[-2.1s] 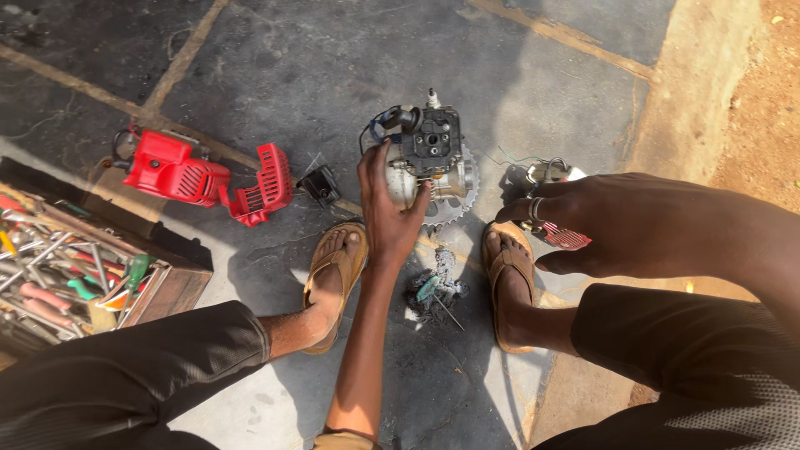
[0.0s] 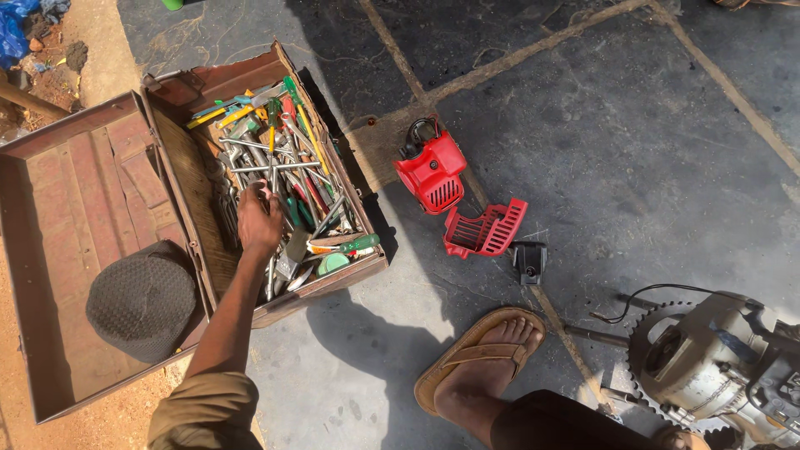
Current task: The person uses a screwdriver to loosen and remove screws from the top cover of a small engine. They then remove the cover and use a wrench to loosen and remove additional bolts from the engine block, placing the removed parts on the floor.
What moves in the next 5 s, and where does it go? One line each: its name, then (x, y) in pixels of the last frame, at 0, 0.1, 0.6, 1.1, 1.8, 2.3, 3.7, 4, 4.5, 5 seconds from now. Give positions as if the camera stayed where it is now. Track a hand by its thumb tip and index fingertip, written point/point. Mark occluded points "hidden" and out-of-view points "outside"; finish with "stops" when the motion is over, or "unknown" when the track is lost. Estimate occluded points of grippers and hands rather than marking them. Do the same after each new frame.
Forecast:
left hand: (276, 197)/(259, 186) (281, 189)/(264, 175) (271, 175)/(263, 166) (293, 158)/(292, 155) (716, 377)/(719, 366) outside outside outside outside (788, 373)/outside

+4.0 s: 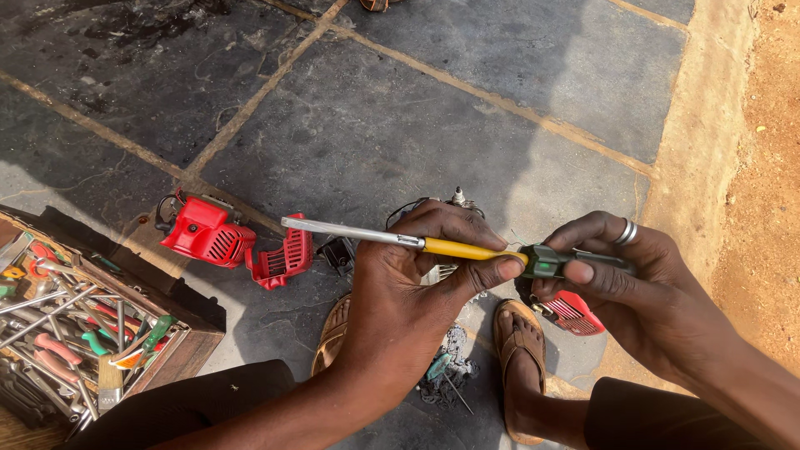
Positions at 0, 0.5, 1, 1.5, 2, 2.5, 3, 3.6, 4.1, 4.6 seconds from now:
green-handled screwdriver with yellow shaft: (481, 254) (576, 202) (562, 219) (537, 216) (533, 224) (528, 233) (498, 233) (482, 236) (473, 250) (470, 236)
left hand: (515, 272)/(501, 262) (442, 207)/(451, 201) (467, 244)/(488, 240) (472, 236)/(488, 234) (470, 240)/(489, 233) (477, 253)/(489, 234) (470, 271)/(476, 203) (453, 247)/(480, 205) (455, 252)/(476, 205) (464, 254)/(483, 207)
right hand: (578, 268)/(557, 249) (681, 209)/(687, 180) (539, 199)/(592, 153) (501, 207)/(531, 164) (496, 220)/(519, 179) (490, 239)/(509, 196) (478, 248)/(502, 208) (482, 251)/(480, 223) (470, 265)/(472, 237) (491, 244)/(508, 218)

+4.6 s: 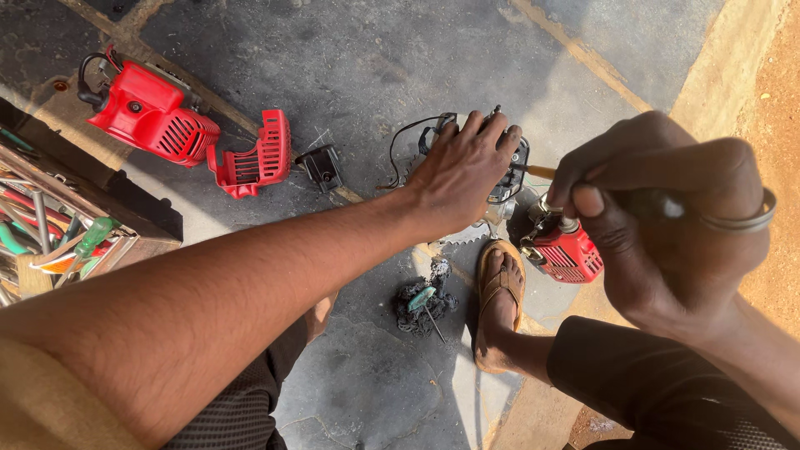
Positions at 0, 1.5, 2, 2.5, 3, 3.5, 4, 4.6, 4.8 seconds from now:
green-handled screwdriver with yellow shaft: (552, 174) hidden (563, 173) (598, 169) (612, 192) (597, 188) (601, 184) (626, 177) (598, 182)
left hand: (472, 181)/(509, 128) (469, 174)/(509, 127) (474, 192)/(510, 123) (482, 200)/(511, 121) (525, 184)/(536, 186) (535, 177)/(573, 174) (527, 177)/(564, 175) (532, 173)/(557, 173) (550, 190)/(552, 178)
right hand: (586, 192)/(623, 158) (547, 186)/(548, 242) (578, 214)/(605, 170) (593, 209)/(599, 135) (570, 261)/(538, 178) (576, 212)/(612, 173) (580, 186)/(631, 183) (595, 237)/(568, 160) (576, 226)/(625, 140)

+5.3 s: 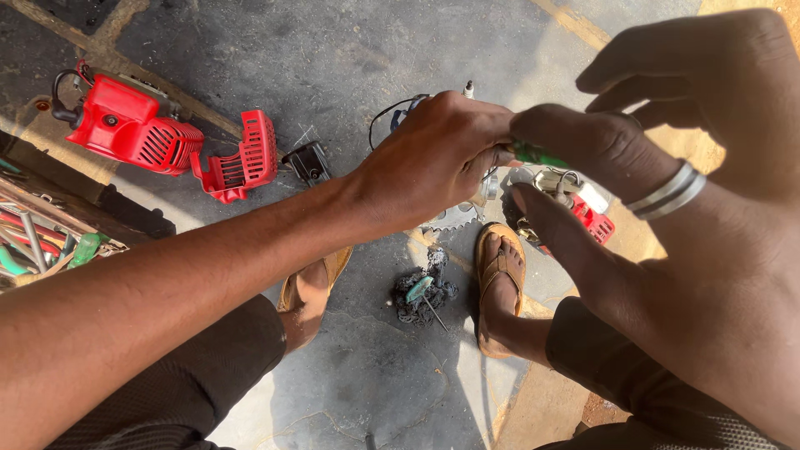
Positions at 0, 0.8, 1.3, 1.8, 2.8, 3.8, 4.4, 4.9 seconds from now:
green-handled screwdriver with yellow shaft: (540, 154) (570, 146) (539, 145) (591, 133) (574, 152) (523, 142) (535, 139) (533, 152)
left hand: (512, 155)/(534, 147) (524, 165)/(512, 151) (511, 158)/(512, 150) (508, 157)/(520, 153) (523, 170)/(509, 153) (493, 154)/(504, 155) (499, 162)/(507, 163) (513, 171)/(519, 155)
right hand: (550, 204)/(543, 111) (557, 180)/(584, 94) (553, 206)/(560, 96) (553, 198)/(566, 109) (558, 196)/(599, 95) (523, 219)/(560, 70) (537, 193)/(571, 67) (538, 188)/(532, 110)

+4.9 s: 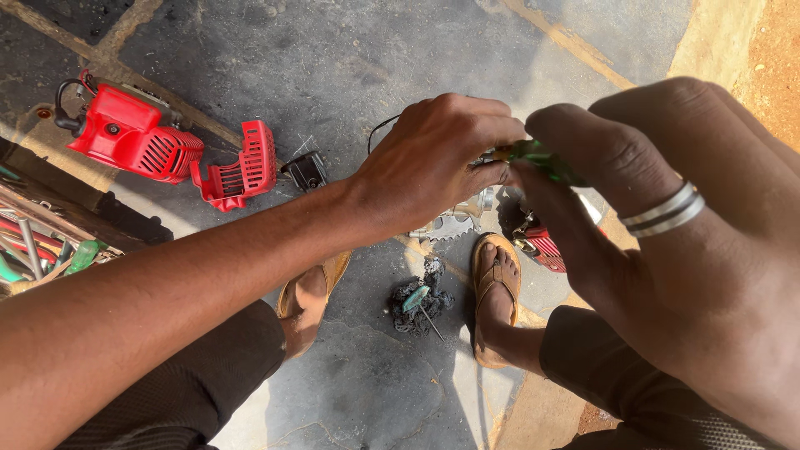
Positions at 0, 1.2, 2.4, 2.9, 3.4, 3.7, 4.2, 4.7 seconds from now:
green-handled screwdriver with yellow shaft: (538, 156) (564, 156) (575, 166) (568, 161) (542, 142) (548, 129) (527, 135) (502, 156)
left hand: (516, 176)/(522, 160) (509, 160)/(524, 153) (516, 174)/(525, 150) (521, 176)/(508, 152) (509, 173)/(508, 150) (519, 162)/(507, 140) (528, 158)/(495, 150) (444, 203)/(470, 107)
right hand: (544, 192)/(540, 115) (575, 195)/(584, 99) (556, 216)/(548, 138) (562, 203)/(586, 118) (536, 219)/(550, 108) (529, 184)/(565, 95) (507, 177)/(517, 72) (511, 185)/(506, 113)

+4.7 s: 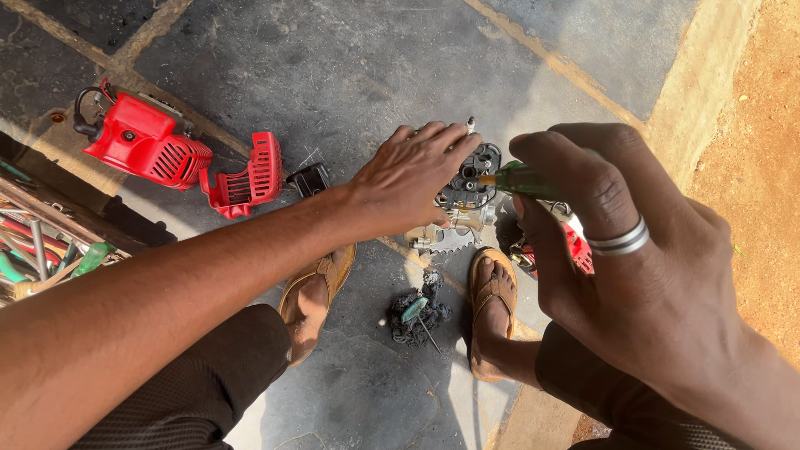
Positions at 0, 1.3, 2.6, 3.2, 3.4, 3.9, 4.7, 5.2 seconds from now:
small metal engine with black top cover: (458, 190) (447, 194) stops
green-handled screwdriver with yellow shaft: (522, 180) (506, 165) (504, 166) (503, 168) (504, 166) (496, 175) (508, 181) (475, 179)
left hand: (448, 221)/(476, 133) (446, 211)/(470, 140) (448, 212)/(470, 139) (448, 212)/(471, 139) (449, 212)/(472, 139) (457, 234)/(473, 138) (442, 214)/(457, 182) (444, 218)/(465, 152)
right hand: (526, 206)/(532, 143) (491, 171)/(517, 110) (492, 170)/(519, 118) (493, 174)/(519, 118) (496, 173)/(521, 119) (479, 174)/(500, 154) (462, 196)/(478, 205) (499, 207)/(480, 157)

